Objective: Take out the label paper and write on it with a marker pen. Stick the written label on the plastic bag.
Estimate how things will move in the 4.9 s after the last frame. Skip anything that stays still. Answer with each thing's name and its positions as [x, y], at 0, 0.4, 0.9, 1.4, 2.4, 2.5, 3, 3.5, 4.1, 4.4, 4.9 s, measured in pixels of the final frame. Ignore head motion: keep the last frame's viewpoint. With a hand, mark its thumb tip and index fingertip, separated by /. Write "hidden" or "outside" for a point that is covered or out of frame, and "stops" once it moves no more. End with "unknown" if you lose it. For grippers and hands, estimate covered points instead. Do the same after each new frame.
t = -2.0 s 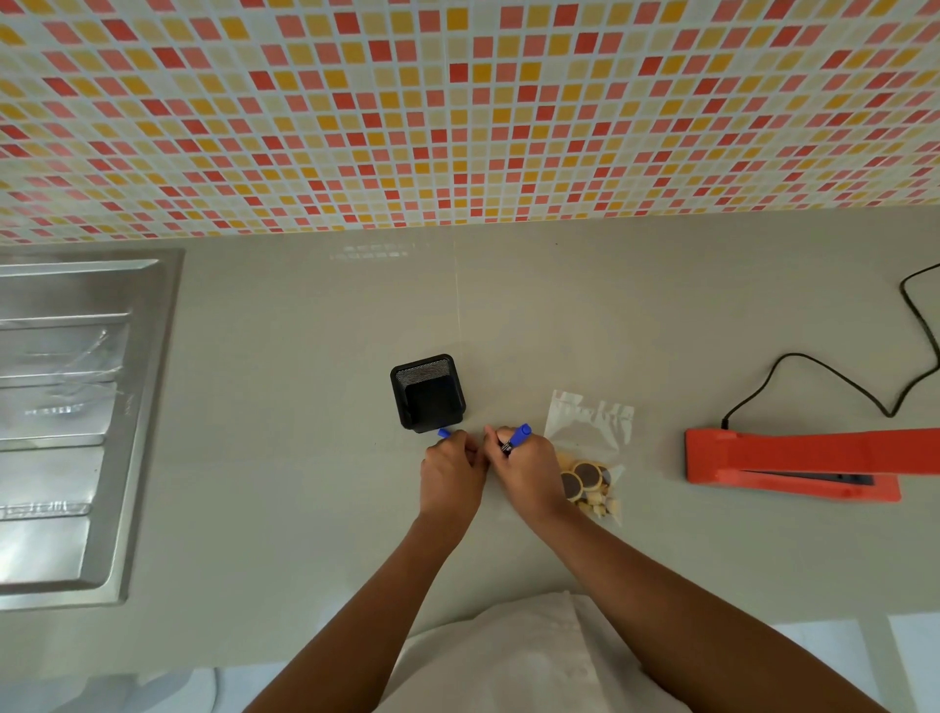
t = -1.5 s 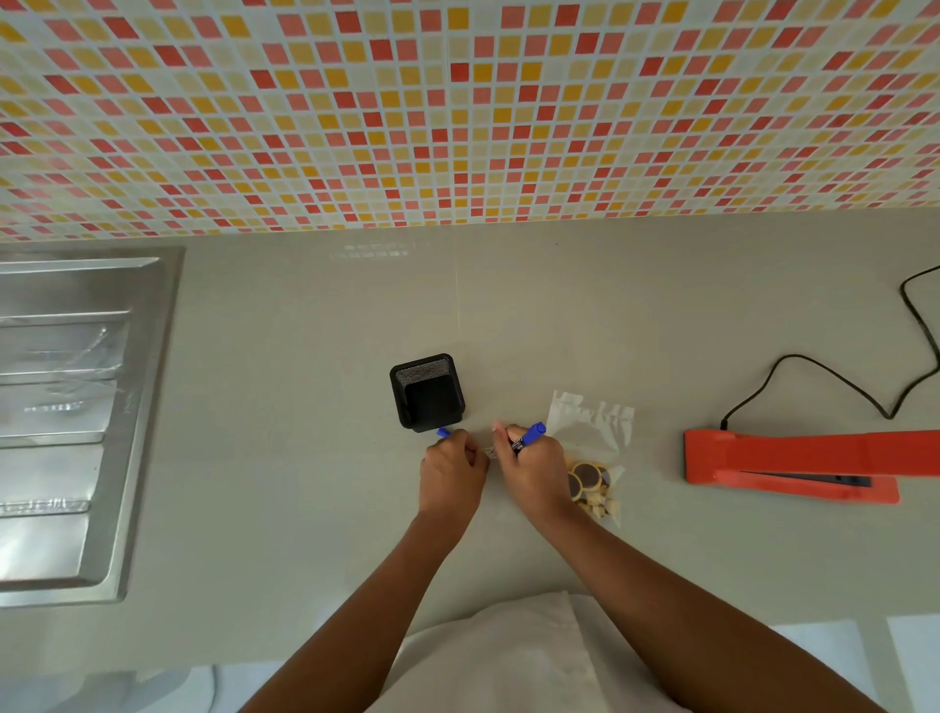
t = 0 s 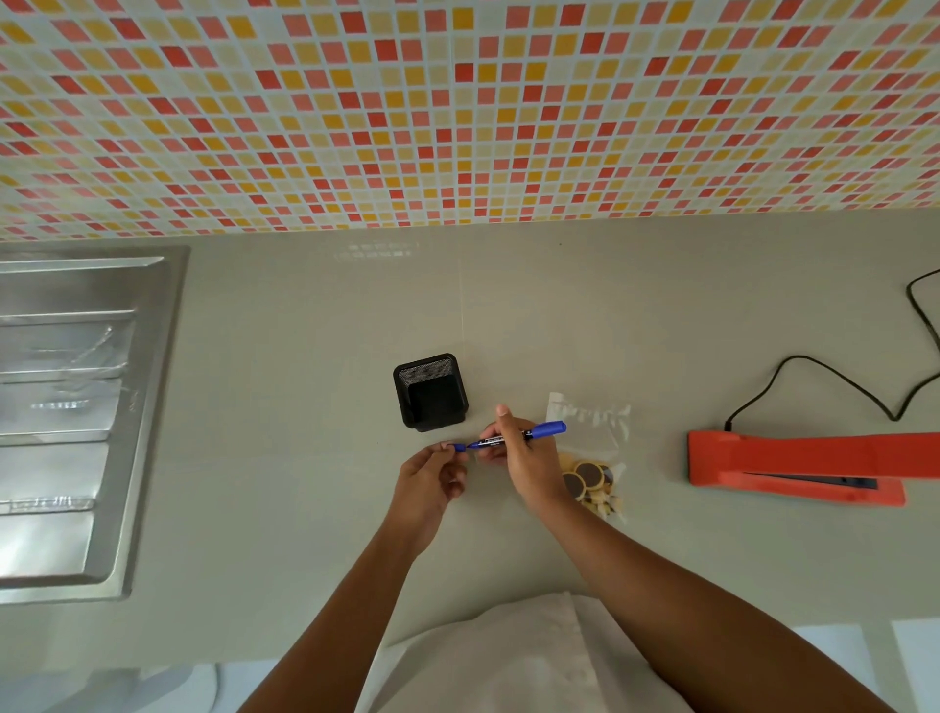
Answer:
blue marker pen: [508, 437] [512, 436] [513, 436] [519, 436] [520, 434] [533, 423] [435, 380] [422, 388] [434, 373] [444, 380] [444, 380]
small blue marker cap: [452, 447] [456, 443] [466, 443] [480, 454] [483, 449] [470, 438] [388, 363] [414, 370] [434, 350] [447, 353] [447, 353]
left hand: [451, 454]/[464, 452] [452, 449]/[467, 449] [459, 449]/[475, 447] [476, 455]/[489, 468] [480, 451]/[496, 461] [495, 445]/[509, 457] [395, 370]/[404, 373] [413, 376]/[412, 376] [425, 381]/[412, 361] [478, 431]/[474, 436] [481, 445]/[483, 442]
right hand: [501, 412]/[482, 439] [506, 411]/[485, 437] [512, 408]/[488, 439] [525, 403]/[497, 446] [506, 408]/[499, 454] [499, 406]/[494, 451] [501, 415]/[485, 442] [498, 446]/[489, 434] [506, 439]/[494, 432] [508, 436]/[504, 418] [504, 437]/[509, 423]

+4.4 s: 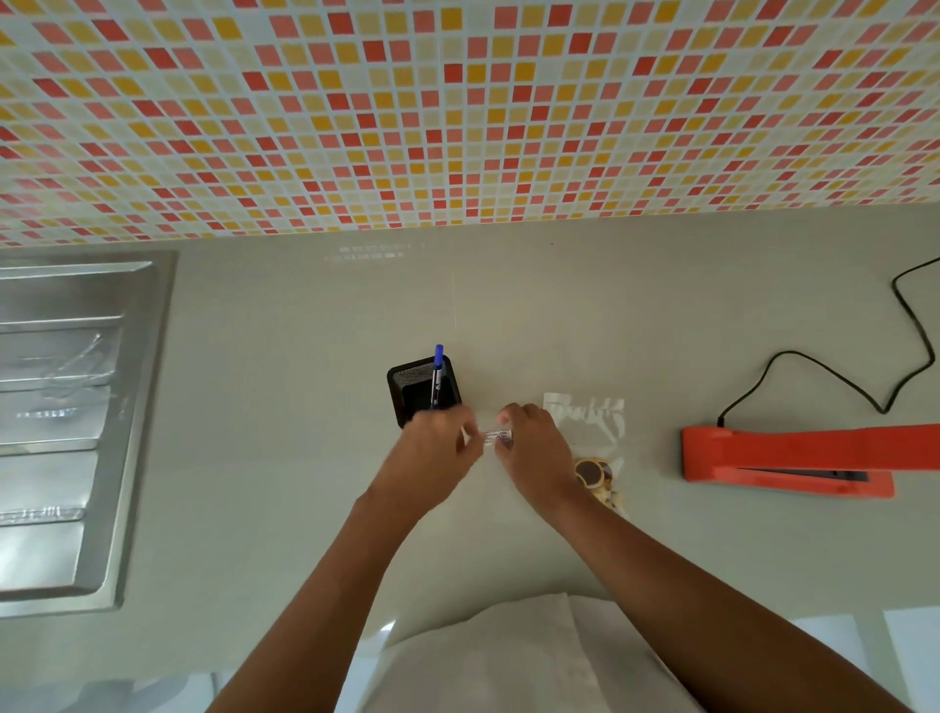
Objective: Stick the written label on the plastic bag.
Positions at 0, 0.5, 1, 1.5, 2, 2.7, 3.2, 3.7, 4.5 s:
small white written label: [493, 435] [496, 435] [504, 436] [513, 422] [512, 420] [511, 426] [567, 424] [600, 455] [583, 445]
white label backing paper: hidden hidden hidden hidden hidden [496, 429] [507, 462] [511, 443] [519, 412]
left hand: [473, 432]/[469, 437] [476, 446]/[478, 442] [494, 444]/[491, 443] [496, 424]/[505, 423] [493, 419]/[502, 415] [483, 425]/[482, 421] [490, 452]/[489, 460] [527, 450]/[528, 453] [574, 450]/[574, 445]
right hand: [503, 436]/[499, 418] [499, 437]/[504, 423] [500, 442]/[502, 434] [512, 426]/[507, 421] [509, 424]/[506, 417] [516, 421]/[514, 418] [570, 417]/[558, 410] [596, 464]/[593, 440] [575, 457]/[579, 409]

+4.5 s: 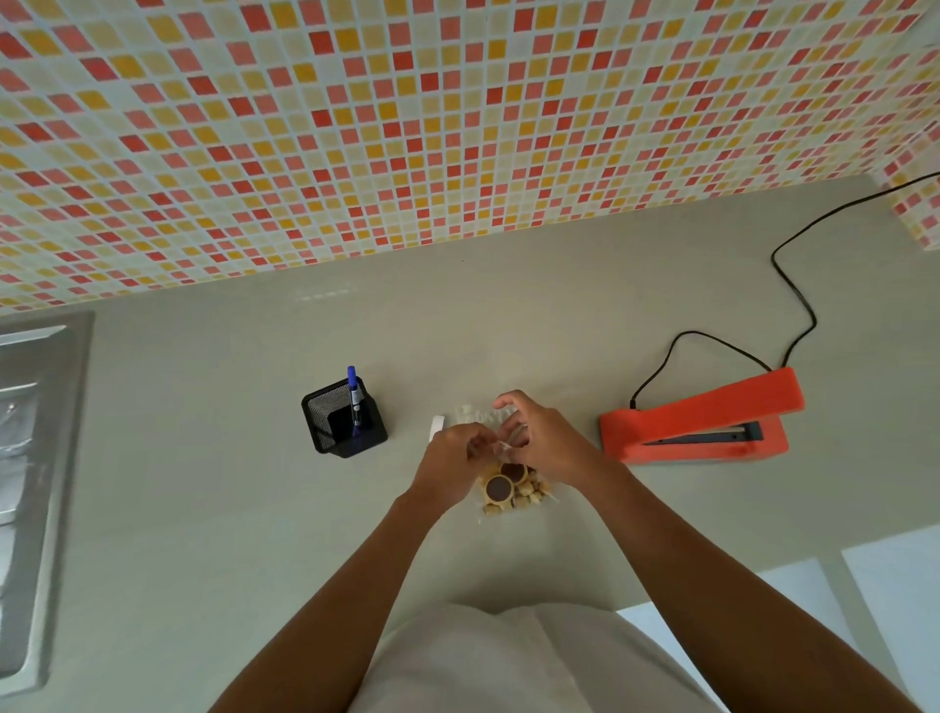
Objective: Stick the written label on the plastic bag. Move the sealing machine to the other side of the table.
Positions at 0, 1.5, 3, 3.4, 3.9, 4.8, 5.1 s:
small white written label: [502, 444] [502, 435] [502, 445] [505, 444] [504, 443] [506, 444] [506, 413]
clear plastic bag of biscuits: [505, 463] [505, 463] [505, 463] [505, 463] [505, 463] [507, 460] [504, 430]
left hand: [495, 450]/[496, 445] [489, 440]/[494, 446] [488, 447]/[483, 442] [484, 441]/[483, 445] [478, 439]/[482, 441] [480, 446]/[462, 467] [476, 444]/[465, 427]
right hand: [494, 456]/[493, 410] [519, 442]/[514, 429] [508, 445]/[520, 424] [539, 437]/[528, 421] [539, 438]/[527, 421] [540, 450]/[550, 440] [541, 437]/[540, 418]

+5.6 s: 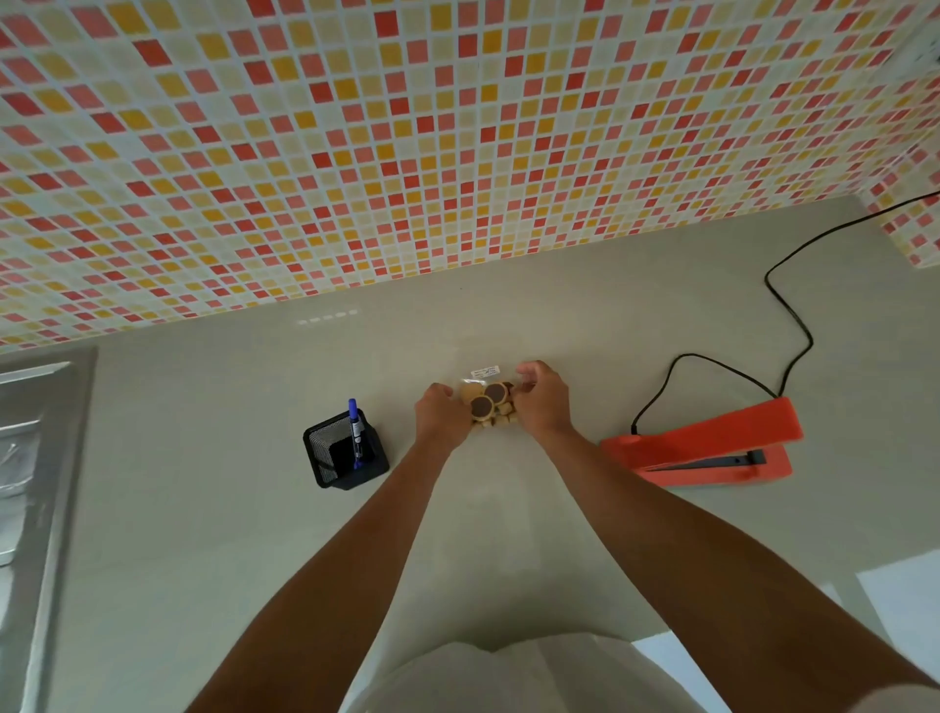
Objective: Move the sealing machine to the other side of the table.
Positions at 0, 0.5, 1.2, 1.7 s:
left hand: [459, 408]/[451, 395] [477, 405]/[462, 393] [638, 503]/[612, 436] [655, 497]/[617, 439]
right hand: [525, 390]/[520, 373] [520, 392]/[519, 373] [883, 437]/[892, 412] [744, 472]/[750, 417]

